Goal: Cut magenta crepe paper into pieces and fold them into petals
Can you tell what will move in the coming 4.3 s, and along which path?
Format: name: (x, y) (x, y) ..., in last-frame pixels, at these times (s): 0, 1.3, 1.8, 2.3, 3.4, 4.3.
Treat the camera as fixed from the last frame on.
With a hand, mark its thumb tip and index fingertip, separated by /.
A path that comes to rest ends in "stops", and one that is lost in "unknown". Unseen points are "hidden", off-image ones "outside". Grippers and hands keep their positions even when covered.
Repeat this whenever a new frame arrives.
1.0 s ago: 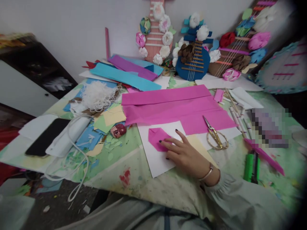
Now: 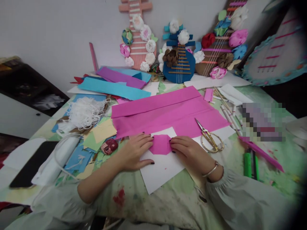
left hand: (153, 162)/(154, 145) (150, 150)/(152, 150) (149, 147)/(152, 148) (150, 146)/(151, 147) (151, 146)/(151, 146) (153, 153)/(158, 147)
right hand: (174, 149)/(170, 148) (170, 147)/(167, 147) (171, 146)/(171, 147) (172, 145)/(172, 147) (171, 146)/(171, 147) (169, 155)/(168, 153)

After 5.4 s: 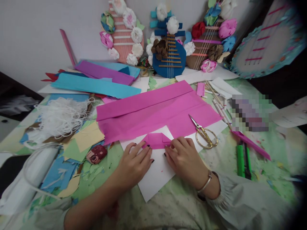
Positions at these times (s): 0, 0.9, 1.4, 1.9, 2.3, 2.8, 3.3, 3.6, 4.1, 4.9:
small magenta crepe paper piece: (156, 141) (153, 139) (152, 139) (154, 150) (154, 144) (154, 145) (154, 146) (153, 145) (152, 143) (153, 145)
left hand: (152, 158)/(154, 151) (146, 153)/(147, 148) (152, 160)/(153, 148) (150, 172)/(151, 153) (145, 156)/(147, 155) (144, 156)/(147, 156) (144, 155)/(147, 155) (153, 165)/(146, 155) (145, 153)/(148, 152) (143, 151)/(145, 152)
right hand: (166, 152)/(167, 151) (173, 141)/(165, 142) (180, 148)/(178, 147) (166, 141)/(157, 141) (164, 147)/(161, 147) (164, 146)/(162, 148) (166, 151)/(162, 148) (164, 147)/(162, 148) (162, 152)/(160, 143) (165, 147)/(162, 148)

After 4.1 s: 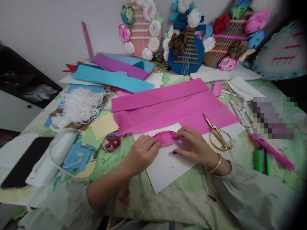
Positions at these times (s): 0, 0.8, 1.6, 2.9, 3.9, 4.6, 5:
small magenta crepe paper piece: (166, 138) (166, 140) (165, 139) (166, 137) (165, 139) (164, 139) (165, 152)
left hand: (158, 147)/(160, 146) (156, 145)/(158, 146) (155, 145)/(155, 145) (158, 155)/(164, 146) (156, 142)/(155, 140) (155, 140)/(156, 141) (157, 145)/(160, 145)
right hand: (175, 148)/(174, 140) (178, 143)/(174, 144) (178, 142)/(178, 144) (177, 150)/(170, 142) (186, 139)/(176, 136) (175, 137)/(172, 130) (173, 144)/(170, 140)

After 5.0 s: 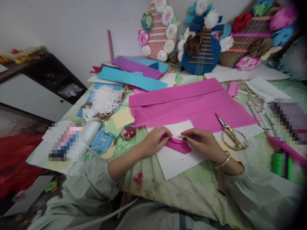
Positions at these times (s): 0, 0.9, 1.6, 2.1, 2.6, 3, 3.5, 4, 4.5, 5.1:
small magenta crepe paper piece: (177, 145) (176, 145) (178, 145) (177, 144) (178, 142) stops
left hand: (169, 138)/(172, 138) (171, 138)/(170, 135) (171, 141)/(174, 138) (175, 143)/(177, 138) (174, 143)/(175, 131) (173, 144)/(177, 140) (174, 140)/(175, 135) (177, 142)/(174, 135) (173, 137)/(171, 136) (175, 139)/(172, 137)
right hand: (185, 138)/(182, 135) (187, 144)/(183, 140) (186, 145)/(181, 138) (185, 146)/(183, 143) (187, 144)/(185, 139) (189, 143)/(185, 140) (188, 142)/(184, 138) (185, 144)/(182, 140) (185, 143)/(184, 138) (186, 145)/(181, 138)

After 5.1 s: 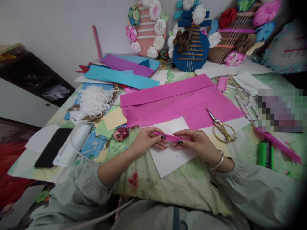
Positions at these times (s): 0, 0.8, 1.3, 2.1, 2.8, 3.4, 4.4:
small magenta crepe paper piece: (171, 138) (171, 140) (171, 139) (173, 138) (168, 150) (165, 154) (178, 140)
left hand: (168, 137)/(165, 134) (170, 140)/(166, 138) (167, 137)/(162, 135) (169, 139)/(166, 136) (174, 151)/(175, 142) (175, 151)/(174, 144) (176, 159)/(170, 152)
right hand: (178, 141)/(174, 135) (176, 144)/(173, 144) (180, 143)/(178, 143) (181, 140)/(175, 134) (180, 139)/(172, 135) (175, 144)/(173, 143) (187, 132)/(187, 122)

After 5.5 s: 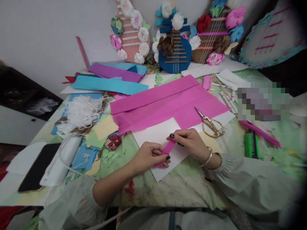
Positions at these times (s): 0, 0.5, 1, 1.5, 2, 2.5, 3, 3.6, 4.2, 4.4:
small magenta crepe paper piece: (166, 152) (164, 148) (160, 140) (170, 132) (172, 135) (171, 134) (175, 136) (176, 143) (174, 129) (172, 127)
folded magenta crepe paper petals: (261, 134) (255, 129) (251, 126) (192, 137) (187, 142) (185, 148) (184, 148) (183, 155) (180, 143) (177, 141)
left hand: (171, 157)/(168, 158) (173, 155)/(167, 156) (166, 139)/(165, 142) (179, 135)/(177, 132) (179, 137)/(179, 136) (177, 138)/(177, 134) (184, 152)/(186, 134) (177, 150)/(185, 142) (168, 132)/(162, 122) (165, 129)/(160, 124)
right hand: (170, 135)/(167, 141) (218, 109)/(215, 108) (257, 131)/(258, 134) (189, 123)/(193, 124) (182, 127)/(184, 129) (182, 131)/(184, 134) (178, 134)/(178, 138) (183, 133)/(180, 124) (187, 130)/(181, 116) (188, 128)/(183, 114)

